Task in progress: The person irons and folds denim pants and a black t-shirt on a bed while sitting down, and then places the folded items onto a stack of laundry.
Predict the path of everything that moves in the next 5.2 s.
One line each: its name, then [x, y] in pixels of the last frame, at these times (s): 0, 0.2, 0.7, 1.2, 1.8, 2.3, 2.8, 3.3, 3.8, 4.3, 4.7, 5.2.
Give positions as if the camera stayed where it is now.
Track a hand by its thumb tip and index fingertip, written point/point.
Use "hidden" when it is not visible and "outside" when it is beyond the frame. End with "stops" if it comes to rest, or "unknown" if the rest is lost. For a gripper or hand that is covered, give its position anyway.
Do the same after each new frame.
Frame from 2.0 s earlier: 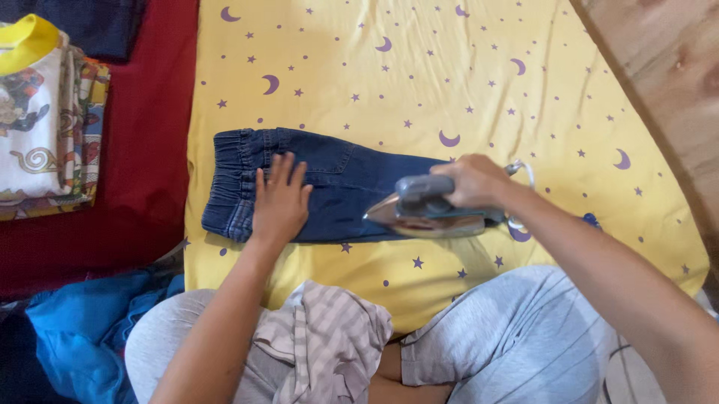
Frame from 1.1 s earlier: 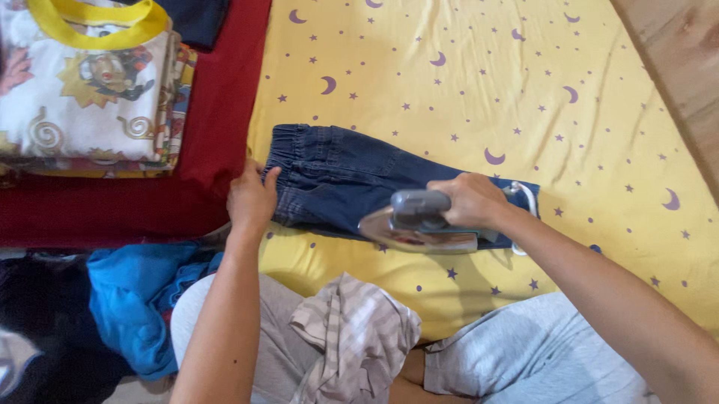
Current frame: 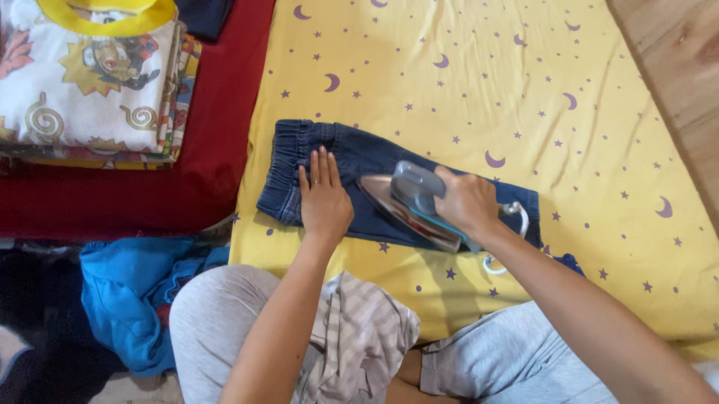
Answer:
grey and teal clothes iron: [418, 208] [404, 176] [462, 194] [488, 231] [546, 222] [587, 201] [499, 214] [455, 212] [440, 185] [514, 205] [611, 200] [608, 190]
left hand: [343, 191]/[328, 154] [345, 194]/[324, 155] [333, 190]/[328, 154] [331, 187]/[329, 156] [336, 183]/[337, 152] [429, 190]/[427, 190] [321, 152]/[339, 146] [309, 171]/[312, 161] [323, 182]/[323, 164] [326, 174]/[322, 162] [332, 171]/[303, 150] [445, 220]/[474, 187]
right hand: [436, 196]/[435, 177] [417, 162]/[414, 147] [476, 180]/[480, 167] [494, 219]/[489, 209] [563, 214]/[560, 197] [601, 190]/[609, 180] [508, 208]/[503, 192] [462, 202]/[453, 190] [443, 174]/[436, 161] [526, 193]/[533, 182] [628, 186]/[643, 189] [608, 198]/[618, 204]

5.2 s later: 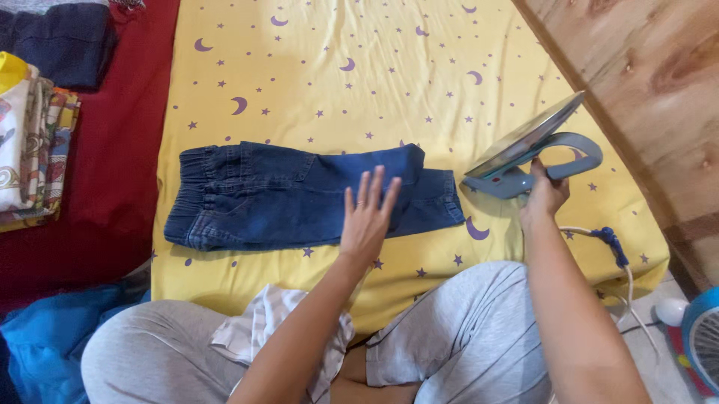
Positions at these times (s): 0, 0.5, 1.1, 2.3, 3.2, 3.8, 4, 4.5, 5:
blue denim pants: [309, 196] [311, 198] [316, 194] [272, 190] [325, 180] [322, 180] [325, 193] [322, 195] [317, 200]
left hand: [377, 215]/[395, 177] [394, 185]/[393, 162] [377, 228]/[382, 197] [197, 166]/[221, 163] [288, 183]/[254, 164] [363, 193]/[358, 160] [353, 177]/[350, 182] [374, 141]/[364, 130] [362, 140]/[352, 137]
right hand: [537, 161]/[548, 165] [446, 194]/[420, 195] [445, 208]/[468, 188] [286, 237]/[265, 201] [402, 196]/[403, 172] [374, 177]/[378, 151] [386, 181]/[397, 166] [381, 194]/[386, 178] [380, 201]/[391, 179]

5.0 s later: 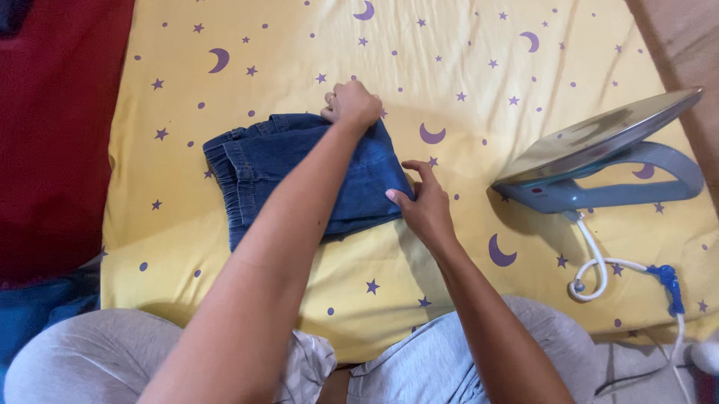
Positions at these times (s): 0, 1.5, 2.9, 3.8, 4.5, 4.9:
blue denim pants: [309, 177] [330, 168] [328, 167] [272, 182] stops
grey and teal clothes iron: [598, 160] [516, 132] [437, 182] [487, 186] [262, 132] [250, 195]
left hand: [375, 103]/[361, 96] [262, 185]/[256, 190] [290, 165]/[271, 165] [294, 204]/[268, 190] [283, 186]/[263, 192] [130, 99]/[154, 126]
right hand: [388, 194]/[406, 166] [544, 108]/[558, 113] [449, 136]/[470, 131] [505, 121]/[521, 110] [316, 88]/[321, 78] [327, 142]/[323, 137]

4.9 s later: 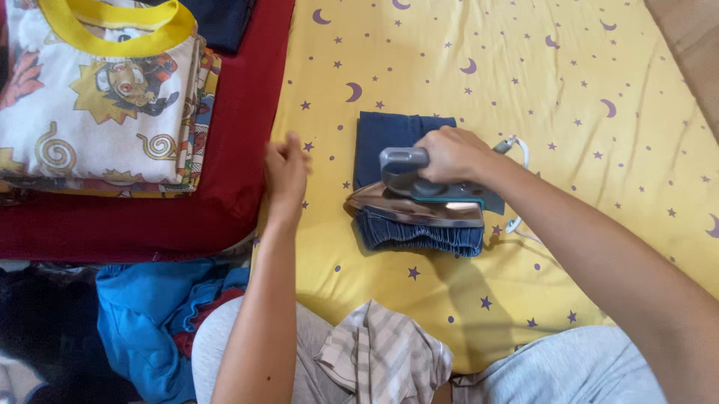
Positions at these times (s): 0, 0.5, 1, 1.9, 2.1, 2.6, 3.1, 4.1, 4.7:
blue denim pants: [410, 180] [410, 180] [410, 180] [417, 184] [419, 188] [394, 214] [429, 185] outside outside
grey and teal clothes iron: [418, 193] [412, 145] [467, 175] [531, 139] [533, 141] [550, 160] stops
left hand: [294, 128]/[298, 149] [378, 194]/[363, 153] [366, 197]/[364, 166] [379, 197]/[343, 172] [377, 201]/[352, 173] [340, 203]/[351, 197] [255, 39]/outside [243, 63]/[161, 14] [188, 45]/outside
right hand: [430, 171]/[424, 168] [424, 120]/[427, 115] [481, 149]/[488, 141] [540, 150]/[544, 155] [539, 156]/[560, 151] [459, 145]/[483, 104] [489, 99]/[454, 118] [294, 21]/[288, 18] [255, 39]/outside

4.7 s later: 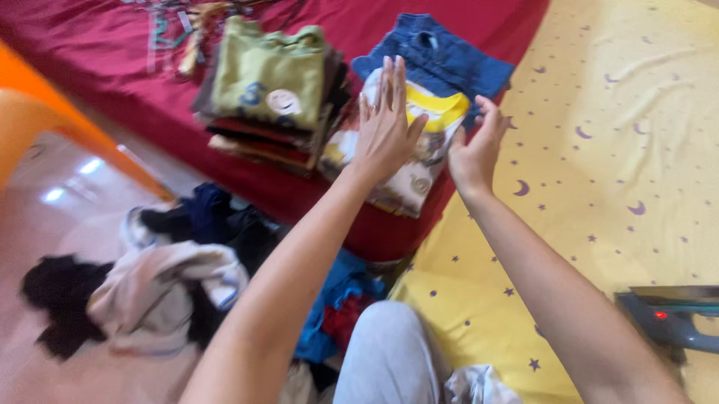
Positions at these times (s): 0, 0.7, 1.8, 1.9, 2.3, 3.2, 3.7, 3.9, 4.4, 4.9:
grey and teal clothes iron: [674, 318] [674, 318] [674, 318] [674, 318] [674, 318] [674, 318] [674, 318] [674, 318] [717, 316] outside
black t-shirt: hidden [275, 249] [326, 262] [328, 258] [317, 243] [476, 184] [608, 289] [566, 266] [539, 260] [570, 271]
bright blue garment: [337, 297] [329, 280] [353, 322] [350, 323] [367, 293] stops
cream garment with blue trim: [163, 290] [172, 284] [178, 302] [177, 301] [145, 327] stops
left hand: [425, 117]/[395, 62] [275, 311]/[257, 275] [252, 281]/[232, 279] [260, 269]/[236, 260] [354, 265]/[346, 259] [314, 141]/[297, 131] [670, 202]/[659, 208] [613, 198]/[615, 211] [571, 203]/[570, 211] [620, 222]/[628, 234]
right hand: [461, 125]/[480, 99] [340, 288]/[328, 249] [344, 278]/[347, 268] [342, 279]/[346, 265] [336, 264]/[337, 222] [704, 115]/[674, 109] outside outside outside outside

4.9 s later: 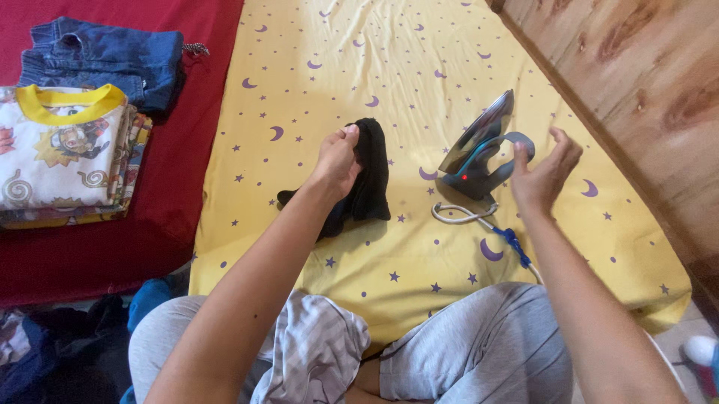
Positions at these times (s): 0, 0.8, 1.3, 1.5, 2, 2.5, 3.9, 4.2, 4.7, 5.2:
grey and teal clothes iron: [483, 155] [495, 180] stops
black t-shirt: [357, 180] [355, 180] [358, 165] [362, 168] [341, 191] [354, 173] [375, 190] [341, 154] [341, 133] [362, 119]
left hand: [354, 124]/[367, 128] [338, 89]/[370, 91] [312, 138]/[319, 118] [319, 176]/[309, 153] [290, 171]/[288, 158] [302, 181]/[287, 152] [341, 150]/[348, 125] [256, 85]/[272, 48] [252, 99]/[238, 91] [232, 56]/[216, 44]
right hand: [510, 146]/[541, 135] [382, 152]/[399, 109] [395, 147]/[374, 144] [418, 118]/[401, 115] [357, 173]/[347, 164] [378, 139]/[358, 133] [366, 160]/[360, 119] [441, 128]/[441, 125] [447, 146]/[438, 139] [489, 34]/[466, 26]

